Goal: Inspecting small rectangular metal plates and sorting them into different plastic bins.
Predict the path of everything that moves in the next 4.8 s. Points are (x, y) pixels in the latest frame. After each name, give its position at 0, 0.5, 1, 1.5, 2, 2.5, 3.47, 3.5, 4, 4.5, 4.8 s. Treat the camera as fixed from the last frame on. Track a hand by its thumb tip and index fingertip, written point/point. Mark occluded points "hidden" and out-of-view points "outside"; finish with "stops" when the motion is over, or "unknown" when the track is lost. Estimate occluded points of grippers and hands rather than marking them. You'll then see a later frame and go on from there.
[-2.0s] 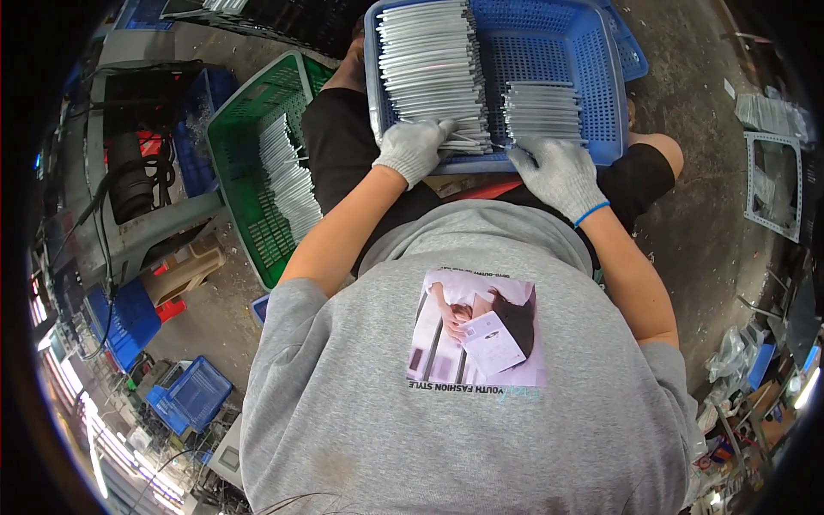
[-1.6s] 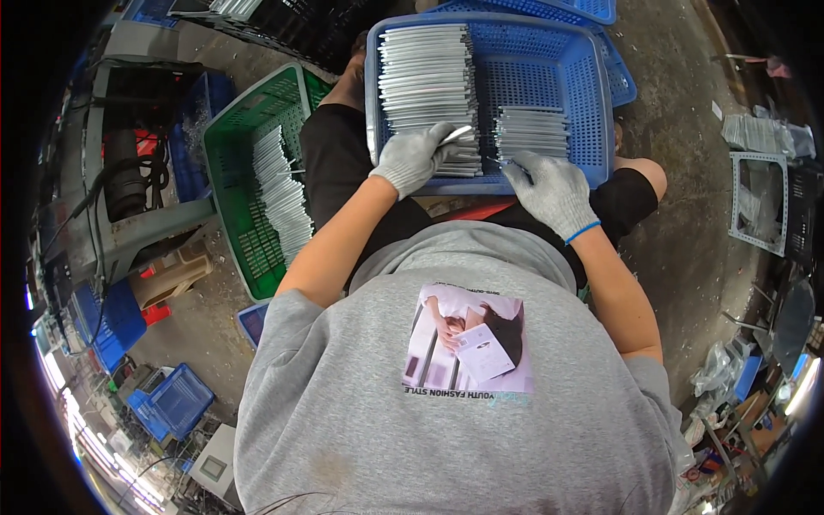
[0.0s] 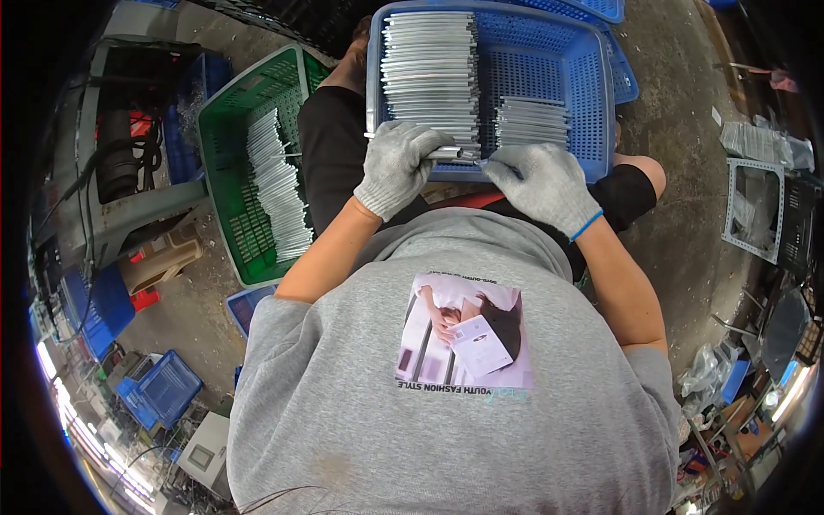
small blue deburring tool: (485, 161) (500, 156) (494, 153) (494, 149) (490, 151) (487, 153) (487, 160) (484, 162) (482, 161) (483, 149) (504, 157)
right hand: (494, 171)/(500, 173) (512, 165)/(521, 163) (504, 156)/(517, 162) (509, 158)/(518, 157) (507, 159)/(519, 161) (495, 157)/(511, 163) (496, 164)/(510, 170) (495, 165)/(510, 172) (490, 166)/(504, 170) (493, 160)/(496, 160) (514, 159)/(522, 159)

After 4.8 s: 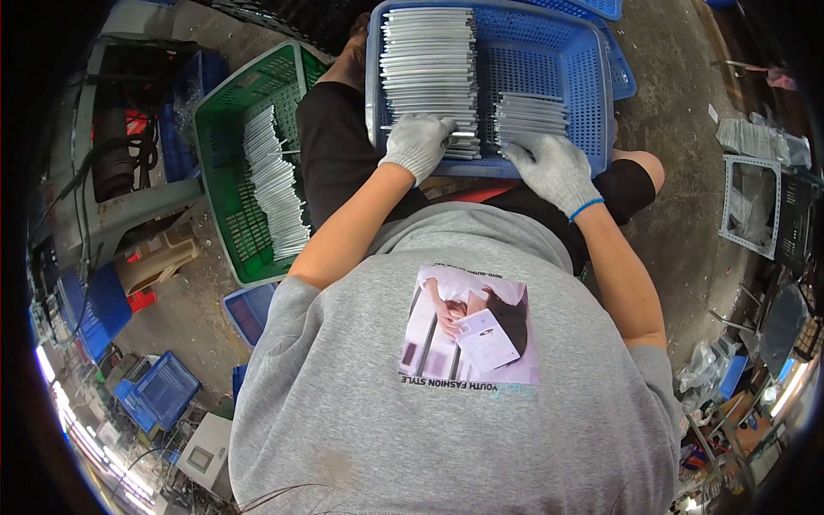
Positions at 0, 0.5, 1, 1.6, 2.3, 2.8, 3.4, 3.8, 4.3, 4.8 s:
bunch of silver metal tubes: hidden hidden hidden hidden hidden hidden (534, 128) (537, 134) (552, 120) (556, 60)
small blue deburring tool: (503, 151) (499, 146) (491, 146) (483, 156) (507, 141) hidden hidden hidden hidden (533, 127)
left hand: (439, 138)/(444, 129) (447, 142)/(445, 137) (454, 153)/(453, 146) (453, 152)/(453, 140) (450, 143)/(452, 134) (459, 126)/(468, 113) (530, 143)/(533, 123) (540, 144)/(538, 136) (558, 124)/(556, 122) (589, 67)/(595, 55)
right hand: (514, 152)/(521, 152) (510, 156)/(515, 148) (496, 151)/(512, 154) (491, 152)/(507, 162) (513, 145)/(520, 147) (565, 128)/(564, 131) (580, 95)/(568, 103) (581, 93)/(568, 96) (619, 93)/(605, 91) (575, 86)/(555, 81)

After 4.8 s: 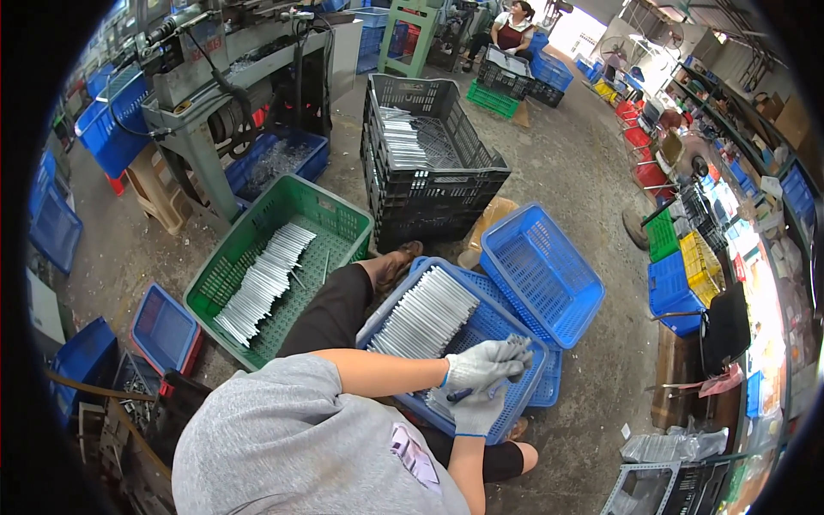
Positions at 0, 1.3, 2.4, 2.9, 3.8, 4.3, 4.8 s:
bunch of silver metal tubes: (500, 360) (452, 451) (380, 335) (367, 356) (350, 370) (350, 366) (384, 345)
small blue deburring tool: (458, 395) (472, 379) (433, 393) (411, 396) (405, 392) (401, 392) (422, 397)
left hand: (517, 372)/(526, 366) (452, 459)/(478, 466) (377, 356)/(390, 360) (365, 369)/(382, 364) (358, 373)/(377, 375) (362, 371)/(375, 373) (385, 352)/(394, 347)
right hand: (505, 382)/(493, 373) (478, 312)/(439, 297) (437, 402)/(443, 402) (415, 406)/(425, 410) (411, 402)/(423, 410) (406, 401)/(417, 407) (428, 405)/(431, 410)

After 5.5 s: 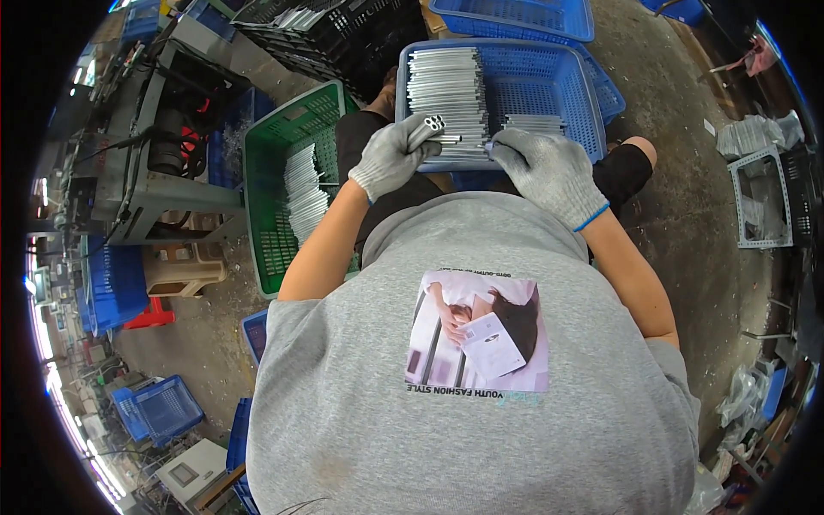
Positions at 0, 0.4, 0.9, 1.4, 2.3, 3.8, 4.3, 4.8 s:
bunch of silver metal tubes: (417, 135) (423, 150) (415, 163) (416, 165) (445, 144) (427, 152) (429, 154) (439, 138)
small blue deburring tool: (489, 147) (483, 152) (478, 150) (480, 148) (506, 151) (489, 153) (490, 146) (504, 145)
left hand: (432, 148)/(437, 136) (434, 160)/(439, 148) (441, 160)/(440, 150) (443, 163)/(441, 152) (442, 149)/(451, 140) (439, 154)/(448, 142) (443, 154)/(450, 142) (448, 141)/(453, 133)
right hand: (503, 154)/(505, 148) (497, 158)/(501, 151) (492, 158)/(498, 154) (493, 154)/(497, 150) (518, 156)/(525, 156) (501, 156)/(505, 158) (502, 152)/(505, 155) (508, 148)/(518, 150)

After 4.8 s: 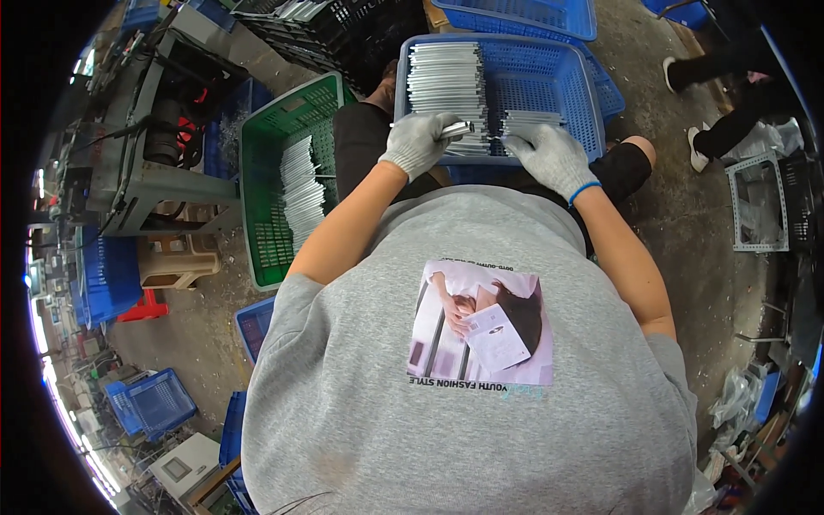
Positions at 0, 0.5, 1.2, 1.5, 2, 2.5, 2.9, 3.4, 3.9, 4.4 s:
bunch of silver metal tubes: (438, 131) (432, 127) (427, 152) (424, 151) (423, 152) (433, 135) (438, 134) (429, 143) (428, 150) (425, 152)
small blue deburring tool: (503, 139) (501, 146) (485, 144) (483, 150) (483, 144) (497, 131) (505, 145) (492, 143) (488, 150) (480, 156)
left hand: (447, 135)/(452, 127) (438, 132)/(437, 126) (438, 155)/(450, 142) (438, 153)/(454, 137) (436, 153)/(453, 138) (443, 139)/(457, 125) (443, 139)/(446, 133) (433, 151)/(444, 143) (445, 157)/(453, 142) (442, 153)/(450, 140)
right hand: (507, 142)/(517, 145) (507, 152)/(518, 154) (498, 151)/(505, 149) (497, 156)/(505, 158) (496, 149)/(501, 151) (501, 141)/(507, 142) (510, 151)/(518, 158) (507, 154)/(510, 151) (500, 160)/(508, 160) (495, 161)/(505, 164)

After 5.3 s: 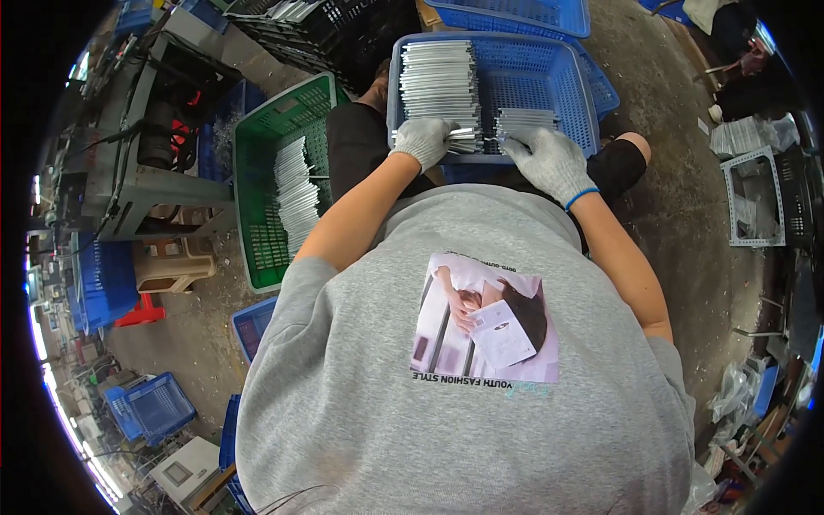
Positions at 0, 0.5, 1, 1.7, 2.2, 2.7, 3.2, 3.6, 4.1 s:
bunch of silver metal tubes: (438, 135) (424, 134) (427, 144) (422, 144) (427, 133) (432, 130) (424, 145) stops
small blue deburring tool: (501, 143) (494, 139) (486, 142) (480, 143) (487, 129) (502, 140) (485, 144) (481, 149) (475, 150)
left hand: (442, 136)/(448, 129) (425, 142)/(437, 140) (433, 154)/(443, 144) (439, 149)/(450, 134) (438, 134)/(449, 122) (438, 133)/(444, 127) (433, 151)/(438, 141) (446, 152)/(450, 139) (445, 147)/(447, 136)
right hand: (508, 148)/(517, 148) (505, 148)/(510, 148) (500, 149)/(504, 148) (495, 148)/(501, 151) (498, 136)/(503, 140) (512, 149)/(522, 150) (500, 153)/(506, 150) (499, 156)/(508, 159) (493, 156)/(500, 160)

